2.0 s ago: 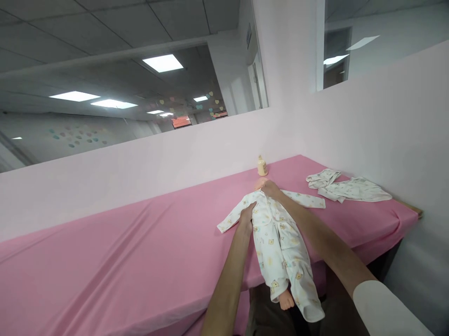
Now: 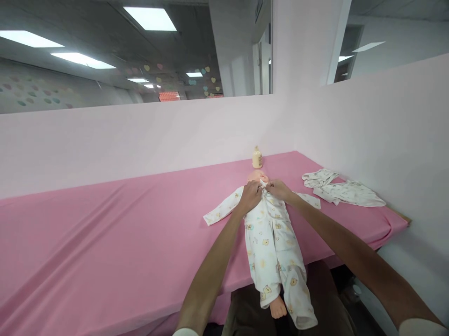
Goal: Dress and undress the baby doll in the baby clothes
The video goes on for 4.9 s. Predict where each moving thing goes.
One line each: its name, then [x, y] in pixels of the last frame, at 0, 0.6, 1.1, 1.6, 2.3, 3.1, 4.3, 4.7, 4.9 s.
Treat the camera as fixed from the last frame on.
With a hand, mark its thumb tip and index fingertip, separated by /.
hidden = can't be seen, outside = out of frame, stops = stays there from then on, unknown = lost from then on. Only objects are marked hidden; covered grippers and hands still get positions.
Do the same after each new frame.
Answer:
white baby shirt with colorful print: [263, 201] [261, 200] [264, 199] [263, 200] [284, 199] [231, 212] [237, 214] [235, 215] [230, 218]
left hand: [260, 188]/[262, 192] [258, 191]/[257, 189] [265, 200]/[265, 199] [261, 194]/[260, 202] [214, 207]/[212, 207] [221, 199]/[222, 204] [215, 211]/[215, 215] stops
right hand: [267, 188]/[272, 191] [268, 198]/[267, 198] [269, 196]/[271, 200] [269, 197]/[268, 201] [315, 197]/[318, 199] [242, 207]/[234, 197] [231, 202]/[230, 201] [225, 201]/[224, 196] [222, 208]/[221, 205]

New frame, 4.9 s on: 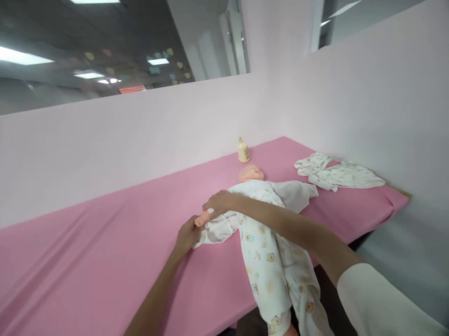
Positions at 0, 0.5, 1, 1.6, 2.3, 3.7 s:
white baby shirt with colorful print: [222, 227] [291, 194] [295, 193] [298, 194] [297, 199] [298, 200]
left hand: [202, 221]/[204, 223] [218, 190]/[219, 191] [274, 189]/[272, 189] [277, 189]/[281, 190] [290, 195]/[292, 188] [291, 192]/[290, 187]
right hand: [208, 219]/[207, 215] [309, 183]/[312, 187] [318, 182]/[321, 186] [308, 175]/[313, 175] [306, 187]/[307, 190] [314, 189]/[319, 193]

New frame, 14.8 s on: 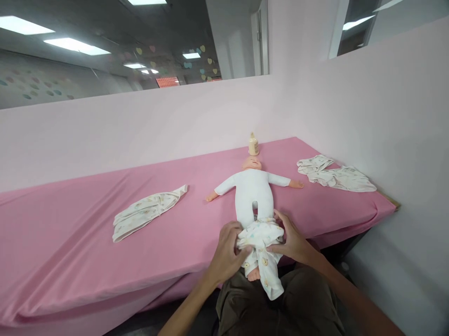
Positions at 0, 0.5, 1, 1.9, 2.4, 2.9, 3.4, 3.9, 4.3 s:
white baby pants with colorful print: [260, 247] [263, 255] [266, 263] [271, 278] [270, 289] [273, 318] [253, 245] [267, 254] [281, 236]
left hand: [250, 247]/[244, 235] [257, 269]/[249, 240] [258, 270]/[258, 253] [260, 275]/[254, 282] [261, 283]/[249, 288] outside/[232, 311] [210, 180]/[184, 206] [265, 176]/[266, 172] [269, 219]/[248, 180]
right hand: [270, 249]/[274, 212] [272, 270]/[274, 242] [270, 272]/[271, 251] [276, 282]/[283, 280] [280, 286]/[279, 280] outside/[297, 301] [307, 189]/[310, 190] [262, 199]/[262, 163] [287, 171]/[281, 150]

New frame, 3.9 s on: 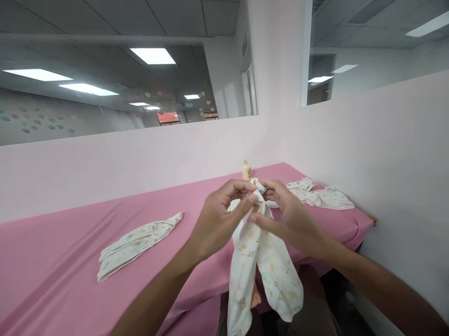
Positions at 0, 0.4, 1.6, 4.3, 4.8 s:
white baby pants with colorful print: [260, 252] [270, 242] [245, 269] [152, 253] [141, 256]
left hand: [255, 194]/[256, 192] [261, 230]/[244, 201] [243, 228]/[234, 221] [166, 256]/[167, 247] unknown
right hand: [254, 211]/[254, 186] [269, 190]/[265, 177] [256, 248]/[252, 248] [287, 237]/[287, 243] [314, 213]/[313, 208]

